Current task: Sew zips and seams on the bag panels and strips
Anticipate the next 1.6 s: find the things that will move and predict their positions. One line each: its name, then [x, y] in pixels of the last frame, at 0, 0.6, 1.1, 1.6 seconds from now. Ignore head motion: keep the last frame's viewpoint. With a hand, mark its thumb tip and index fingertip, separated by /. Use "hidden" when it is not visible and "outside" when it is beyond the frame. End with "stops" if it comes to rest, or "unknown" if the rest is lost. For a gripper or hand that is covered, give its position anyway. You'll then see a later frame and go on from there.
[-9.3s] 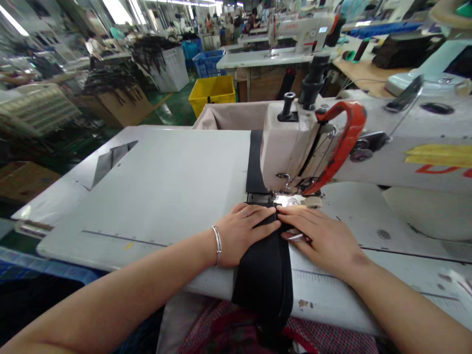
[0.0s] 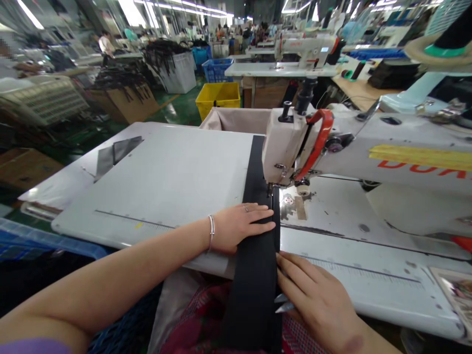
black fabric strip with zipper attached: [258, 246] [260, 207] [259, 192] [256, 180]
metal thread snips: [285, 304] [284, 295] [283, 275] [286, 236]
left hand: [243, 248]/[275, 226] [246, 247]/[276, 227] [262, 244]/[274, 230] [261, 225]/[271, 219]
right hand: [289, 291]/[274, 272] [291, 281]/[275, 265] [291, 260]/[272, 250] [285, 231]/[274, 222]

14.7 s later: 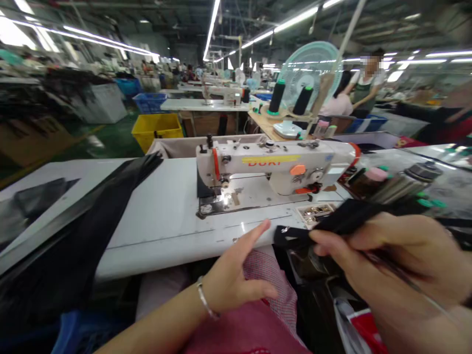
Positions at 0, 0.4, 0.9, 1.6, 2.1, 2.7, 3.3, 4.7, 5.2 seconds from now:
black zipper tape: [339, 220] [227, 238] [231, 226] [233, 228] [232, 229] [226, 229] [227, 229] [225, 226] [227, 230]
black fabric strip: hidden hidden hidden hidden [134, 241] [171, 253] [209, 231] [205, 232] [200, 233]
metal thread snips: [406, 280] [247, 264] [242, 243] [239, 229] [235, 223] [230, 215] [232, 215] [233, 213] [234, 191]
left hand: [276, 294]/[266, 226] [234, 257]/[253, 269] [144, 221]/[144, 220] [129, 215]/[123, 210] [144, 236]/[150, 223] [169, 219]/[179, 205] [209, 220]/[220, 210] [205, 214]/[218, 203] unknown
right hand: [318, 243]/[336, 240] [245, 244]/[224, 236] [242, 225]/[228, 218] [236, 226]/[228, 216] [236, 225]/[227, 217] [227, 214]/[219, 207] [228, 216]/[220, 205] [228, 210]/[224, 206] [224, 194]/[227, 195]

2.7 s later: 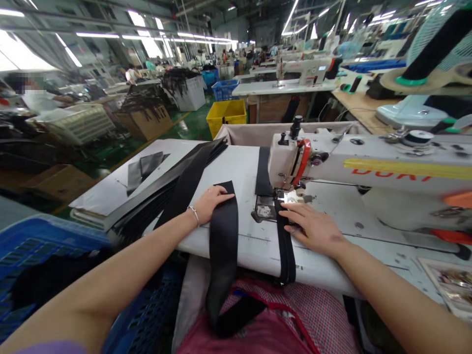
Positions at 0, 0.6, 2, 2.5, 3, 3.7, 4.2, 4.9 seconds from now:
black fabric strip with zipper attached: [263, 171] [263, 171] [263, 171] [264, 166] [264, 162] [222, 181] stops
black zipper tape: [285, 244] [287, 245] [284, 239] [283, 241] [283, 240] [281, 249] [285, 263] [283, 269]
black fabric strip: [223, 251] [267, 242] [261, 240] [255, 240] [255, 240] [259, 261] [263, 275] [262, 274]
metal thread snips: [295, 228] [297, 229] [299, 227] [303, 196] [301, 195] [308, 245] [317, 314] outside
left hand: [226, 210]/[237, 197] [266, 225]/[282, 217] [261, 215]/[280, 207] unknown
right hand: [290, 226]/[281, 213] [290, 227]/[282, 210] [292, 221]/[287, 213] [288, 196]/[291, 198] [286, 194]/[289, 197] [285, 265]/[294, 274] [309, 303]/[289, 289] [291, 341]/[280, 329]

